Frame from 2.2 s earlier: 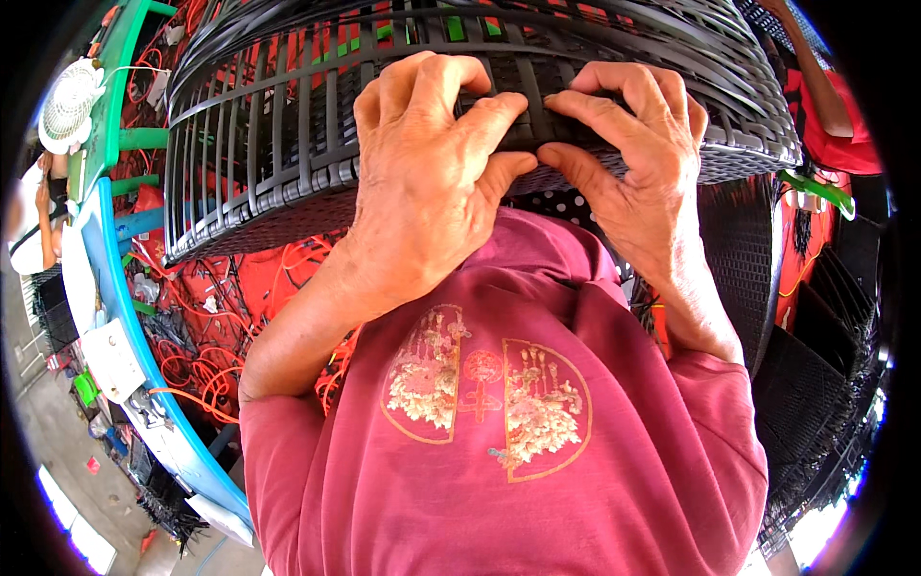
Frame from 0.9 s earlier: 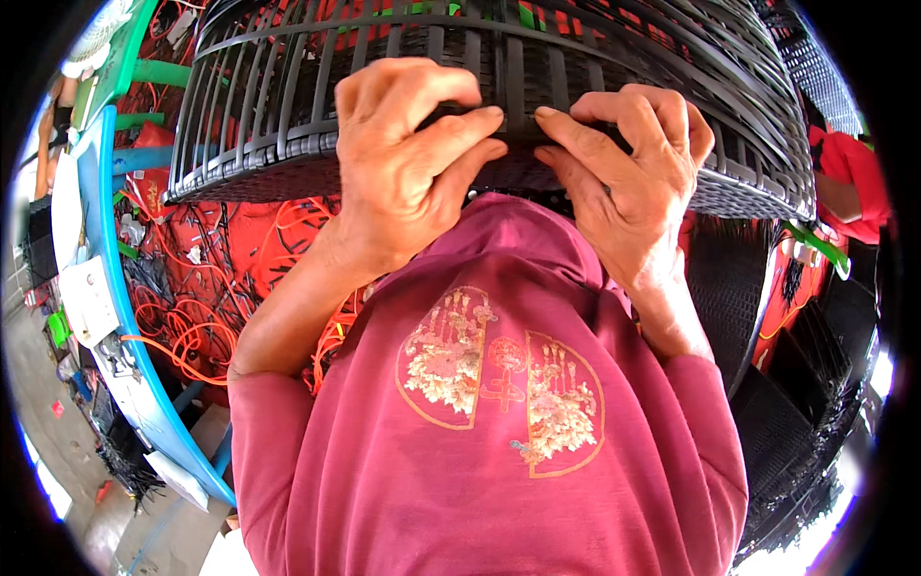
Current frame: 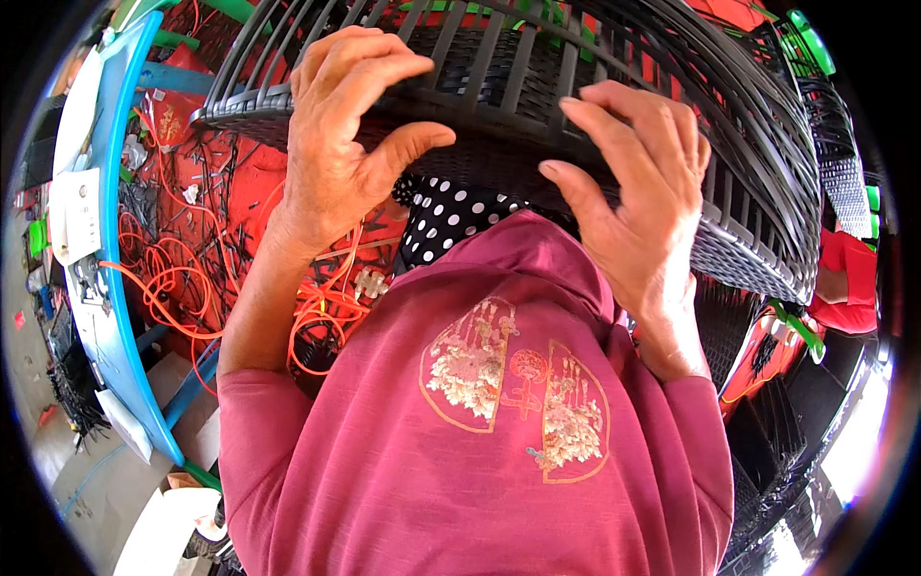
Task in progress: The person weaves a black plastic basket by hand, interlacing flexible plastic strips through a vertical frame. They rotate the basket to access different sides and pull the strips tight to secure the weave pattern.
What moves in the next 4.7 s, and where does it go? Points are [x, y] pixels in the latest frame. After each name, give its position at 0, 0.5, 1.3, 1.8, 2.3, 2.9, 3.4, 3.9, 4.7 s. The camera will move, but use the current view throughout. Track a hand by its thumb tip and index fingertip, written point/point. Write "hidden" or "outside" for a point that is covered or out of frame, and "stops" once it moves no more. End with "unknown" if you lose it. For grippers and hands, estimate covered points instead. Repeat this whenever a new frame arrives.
black woven plastic basket: [525, 98] [513, 100] [449, 94] [431, 88] [424, 78] [419, 45] [428, 16] [341, 105] [301, 112]
left hand: [450, 133]/[433, 55] [448, 144]/[442, 105] [376, 127]/[354, 85] [324, 128]/[305, 79] [337, 125]/[320, 88] [302, 132]/[285, 90] [295, 129]/[245, 87] [255, 115]/[243, 89] [243, 121]/[212, 86]
right hand: [560, 171]/[571, 114] [529, 167]/[526, 130] [461, 144]/[449, 110] [478, 125]/[460, 49] [403, 131]/[379, 89] [355, 132]/[326, 87] [342, 128]/[298, 90] [320, 112]/[292, 86] [278, 110]/[241, 76]

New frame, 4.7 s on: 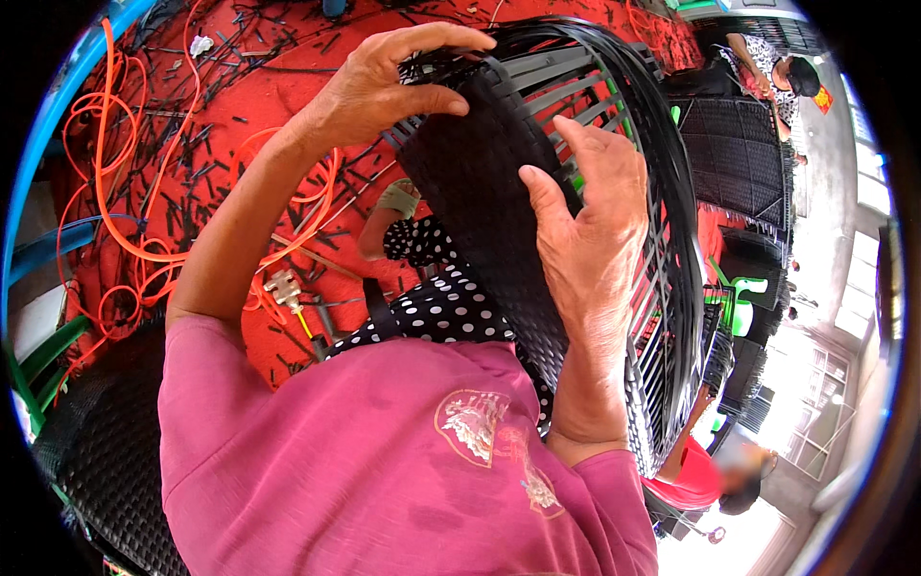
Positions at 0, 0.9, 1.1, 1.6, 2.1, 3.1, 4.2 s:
black woven plastic basket: [547, 209] [529, 189] [527, 187] [521, 188] [500, 172] [485, 157] [497, 180]
long black plastic strip: hidden [442, 63] [438, 69] [446, 76] [445, 77] [472, 113] [495, 178]
left hand: [461, 112]/[487, 49] [478, 100]/[493, 68] [455, 108]/[462, 78] [449, 90]/[448, 72] [425, 75]/[442, 66] [446, 123]/[459, 116] [462, 183]/[472, 160]
right hand: [531, 177]/[561, 125] [504, 161]/[526, 129] [501, 162]/[519, 129] [493, 164]/[503, 131] [509, 173]/[522, 141] [519, 193]/[543, 161] [540, 272]/[576, 251]

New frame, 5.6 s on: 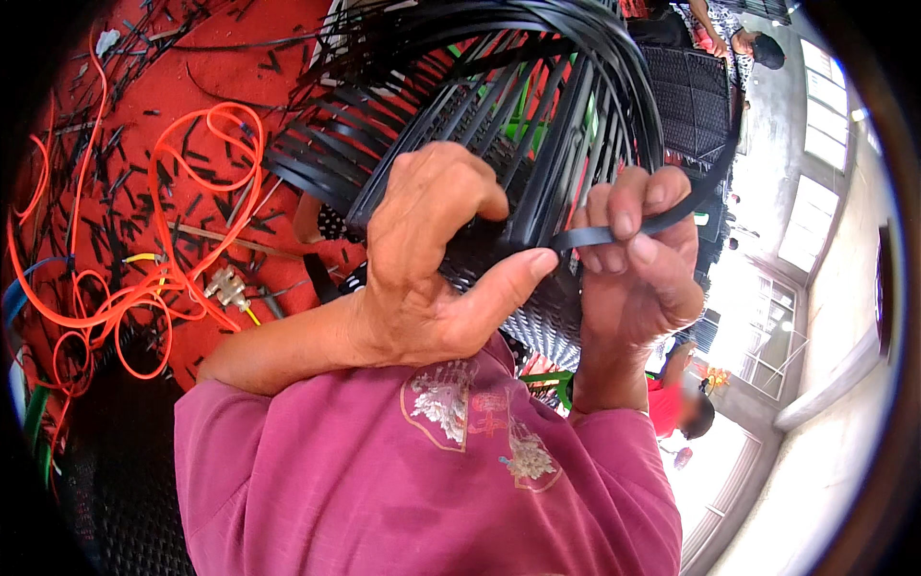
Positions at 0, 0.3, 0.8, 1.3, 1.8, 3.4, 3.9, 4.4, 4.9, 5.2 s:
black woven plastic basket: [504, 158] [506, 150] [494, 165] [500, 173] [519, 215] [538, 240] [548, 253] stops
long black plastic strip: [688, 204] [659, 201] [673, 183] [675, 188] [692, 172] [417, 166] [387, 144] [474, 147] [773, 233] [706, 287]
left hand: [520, 262]/[492, 217] [510, 256]/[480, 232] [517, 272]/[474, 211] [500, 232]/[497, 199] [471, 227]/[494, 196] [455, 215]/[480, 204] [452, 188]/[469, 193] unknown
right hand: [643, 253]/[660, 193] [625, 248]/[637, 192] [632, 240]/[642, 185] [658, 232]/[655, 189] [695, 243]/[678, 176] [648, 212]/[610, 147] [646, 306]/[640, 289] [643, 321]/[639, 304] [830, 309]/[819, 226] [799, 350]/[798, 281]

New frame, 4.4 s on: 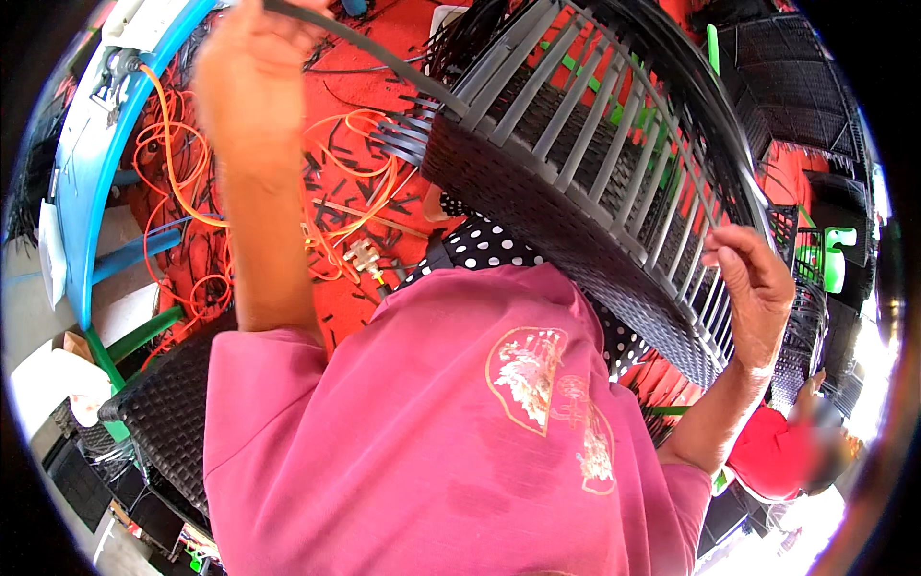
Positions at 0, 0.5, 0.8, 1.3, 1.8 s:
long black plastic strip: [360, 43] outside [745, 141] [676, 172] [581, 112]
left hand: outside [758, 70]/[763, 104] [752, 148]/[756, 175] [727, 191]/[737, 159] [462, 135]/[432, 95]

